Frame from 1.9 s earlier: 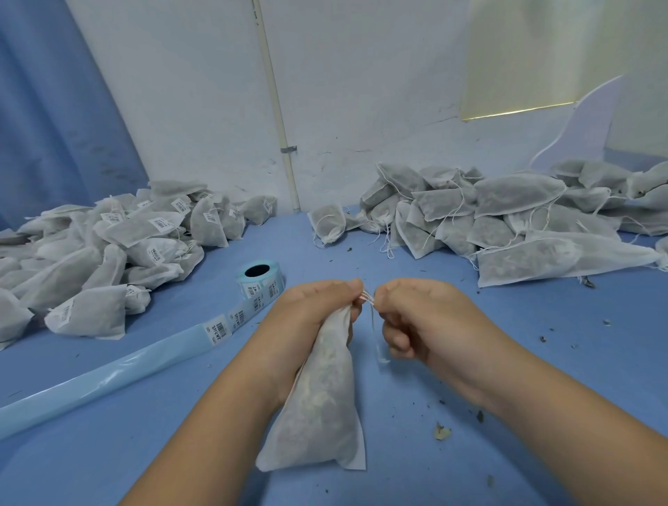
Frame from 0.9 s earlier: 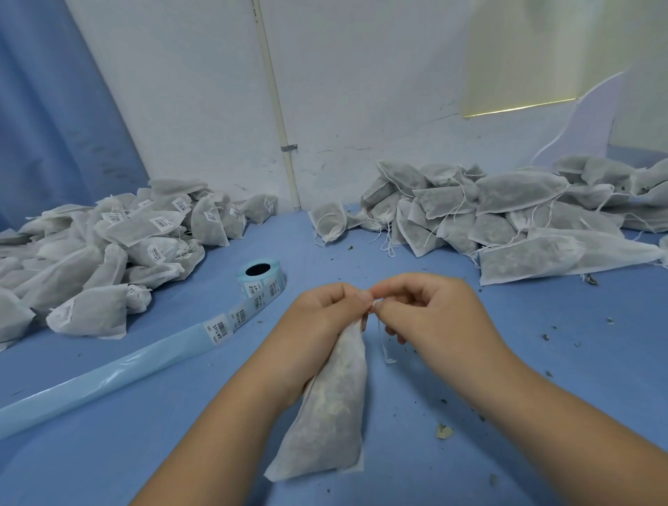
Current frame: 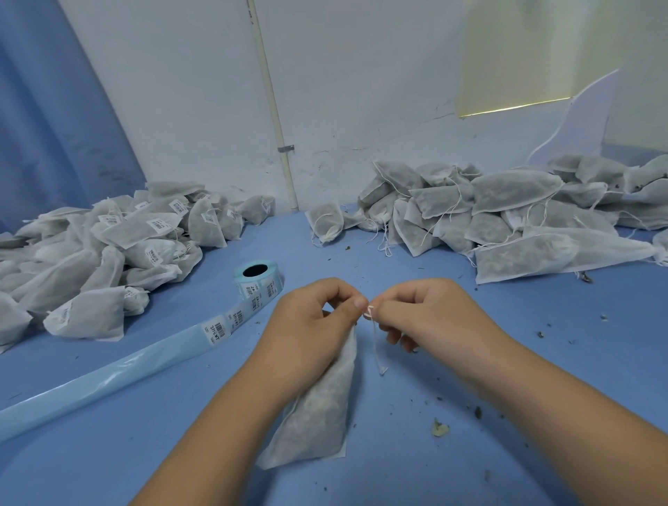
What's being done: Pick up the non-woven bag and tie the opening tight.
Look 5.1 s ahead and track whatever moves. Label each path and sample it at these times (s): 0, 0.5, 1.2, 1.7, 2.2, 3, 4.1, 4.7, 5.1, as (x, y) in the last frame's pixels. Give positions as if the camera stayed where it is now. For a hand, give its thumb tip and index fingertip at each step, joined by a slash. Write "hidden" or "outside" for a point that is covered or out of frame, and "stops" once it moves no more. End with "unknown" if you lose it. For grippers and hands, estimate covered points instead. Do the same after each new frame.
white non-woven drawstring bag: (318, 409) (324, 412) (332, 409) (330, 408) (325, 410) (320, 407) (317, 389) (324, 379) (335, 378)
left hand: (360, 297)/(366, 313) (358, 294)/(360, 320) (363, 290)/(356, 318) (362, 289)/(358, 320) (361, 287)/(363, 316) (359, 290)/(366, 309) (358, 283)/(360, 301) (361, 286)/(365, 305) (369, 306)/(375, 315)
right hand: (365, 309)/(366, 322) (364, 307)/(364, 320) (361, 307)/(364, 321) (359, 301)/(365, 320) (382, 296)/(387, 306) (393, 282)/(414, 294) (405, 279)/(434, 285) (370, 303)/(362, 269) (397, 283)/(393, 291)

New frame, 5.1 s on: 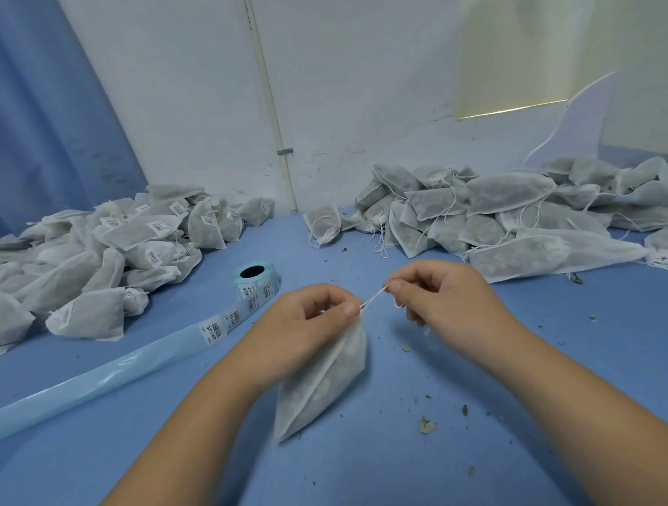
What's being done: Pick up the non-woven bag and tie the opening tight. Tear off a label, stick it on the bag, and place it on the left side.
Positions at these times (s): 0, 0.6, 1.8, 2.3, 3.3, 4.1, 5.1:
white non-woven drawstring bag: (326, 376) (359, 389) (278, 342) (160, 350) (173, 354) (187, 332) (325, 340)
white barcode label: (213, 330) (213, 330) (213, 330) (208, 327) hidden (255, 314) (350, 279)
left hand: (359, 306)/(364, 315) (379, 347)/(358, 363) (284, 303)/(285, 318) (162, 317)/(167, 324) (170, 316)/(166, 331) (171, 296)/(175, 310) (326, 339)/(340, 306)
right hand: (387, 284)/(383, 291) (398, 271)/(394, 268) (339, 342)/(318, 315) (209, 327)/(198, 305) (215, 327)/(198, 325) (249, 332)/(241, 296) (350, 295)/(341, 274)

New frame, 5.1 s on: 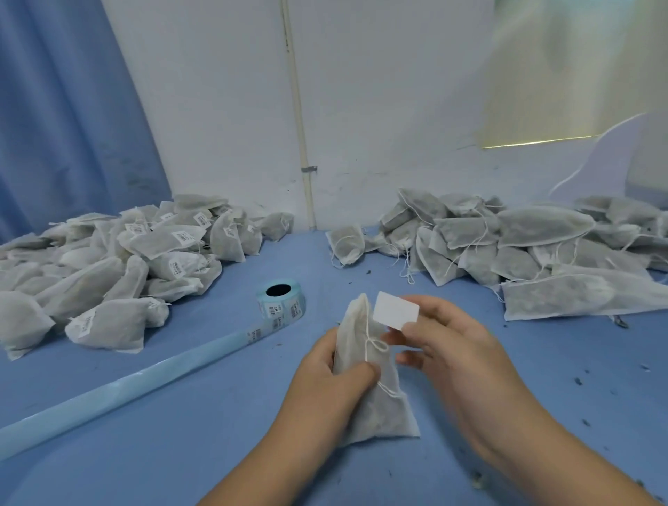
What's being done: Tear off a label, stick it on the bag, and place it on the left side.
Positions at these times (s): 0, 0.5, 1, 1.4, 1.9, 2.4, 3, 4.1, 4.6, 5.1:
white non-woven drawstring bag: (371, 376) (368, 370) (364, 353) (364, 357) (366, 377) (383, 406) (367, 395) (305, 324) (173, 253) (98, 216)
white barcode label: (396, 311) (401, 332) hidden hidden hidden (395, 371) (368, 362) (266, 291) hidden hidden
left hand: (372, 375)/(386, 339) (376, 358)/(365, 336) (387, 358)/(368, 347) (377, 365)/(362, 361) (370, 351)/(366, 344) (390, 363)/(406, 359) (371, 350)/(394, 369) (245, 314)/(276, 315) unknown
right hand: (399, 329)/(390, 307) (408, 341)/(406, 297) (386, 355)/(367, 314) (378, 361)/(356, 305) (394, 353)/(365, 305) (386, 352)/(383, 357) (367, 347)/(368, 367) (319, 329)/(313, 338) (177, 244)/(176, 248) (265, 263)/(246, 257)

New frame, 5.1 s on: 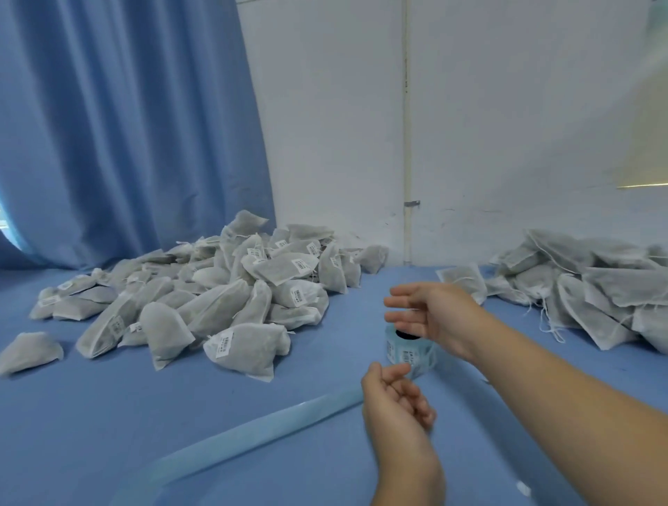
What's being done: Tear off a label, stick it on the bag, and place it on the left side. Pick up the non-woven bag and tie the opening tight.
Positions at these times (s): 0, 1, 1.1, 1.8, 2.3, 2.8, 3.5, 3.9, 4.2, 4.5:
white non-woven drawstring bag: (463, 282) (463, 282) (463, 284) (536, 336) (568, 441) (588, 465) outside outside (567, 466) (608, 502)
left hand: (382, 361)/(414, 369) (417, 376)/(437, 373) (418, 376)/(437, 373) (486, 377)/(492, 370) (583, 433)/(585, 394) (552, 456)/(594, 423) outside (630, 443)/(651, 450) (618, 447)/(644, 470) outside
right hand: (410, 303)/(391, 295) (461, 316)/(462, 301) (459, 318)/(464, 305) (566, 324)/(546, 297) (607, 453)/(581, 394) (661, 467)/(650, 472) (652, 470)/(651, 477) (604, 459)/(620, 480) (650, 463)/(647, 476) (652, 467)/(655, 482)

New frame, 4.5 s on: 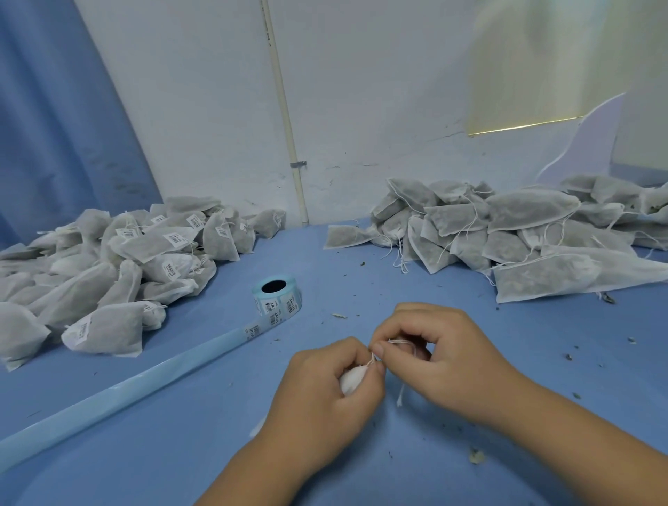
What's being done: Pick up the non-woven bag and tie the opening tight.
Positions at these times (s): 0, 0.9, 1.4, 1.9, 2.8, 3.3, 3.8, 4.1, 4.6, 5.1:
white non-woven drawstring bag: (353, 381) (337, 415) (340, 421) (344, 430) (338, 428) (344, 433) (341, 435) (338, 435) (326, 452) (335, 450)
left hand: (382, 368)/(372, 383) (354, 352)/(354, 372) (363, 356)/(359, 365) (367, 361)/(358, 384) (360, 351)/(352, 364) (365, 350)/(361, 369) (369, 340)/(363, 363) (359, 346)/(366, 355) (362, 353)/(353, 380) (363, 345)/(356, 371)
right hand: (376, 349)/(372, 359) (375, 336)/(377, 347) (366, 350)/(367, 354) (371, 366)/(369, 365) (370, 359)/(374, 358) (366, 353)/(355, 356) (364, 355)/(367, 371) (363, 355)/(366, 372) (368, 359)/(366, 372) (369, 355)/(368, 358)

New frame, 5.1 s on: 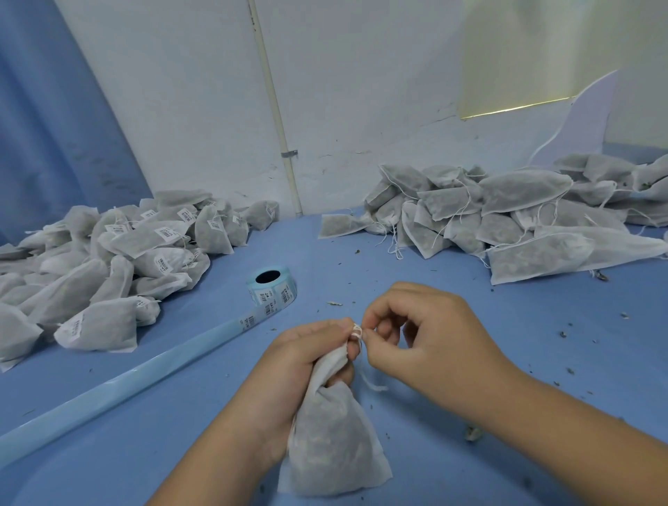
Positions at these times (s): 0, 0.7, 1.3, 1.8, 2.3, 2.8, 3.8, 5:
white non-woven drawstring bag: (331, 433) (328, 440) (315, 432) (306, 423) (364, 402) (355, 411) (347, 373) (213, 355)
left hand: (357, 329)/(350, 355) (382, 356)/(363, 355) (364, 330)/(355, 342) (349, 328)/(350, 338) (379, 365)/(386, 361) (379, 360)/(377, 382) (346, 316)/(357, 336) (205, 328)/(205, 338)
right hand: (364, 338)/(362, 342) (380, 329)/(399, 335) (389, 312)/(397, 315) (388, 316)/(395, 319) (424, 267)/(448, 266) (405, 259)/(428, 273) (357, 354)/(341, 350) (235, 316)/(230, 306)

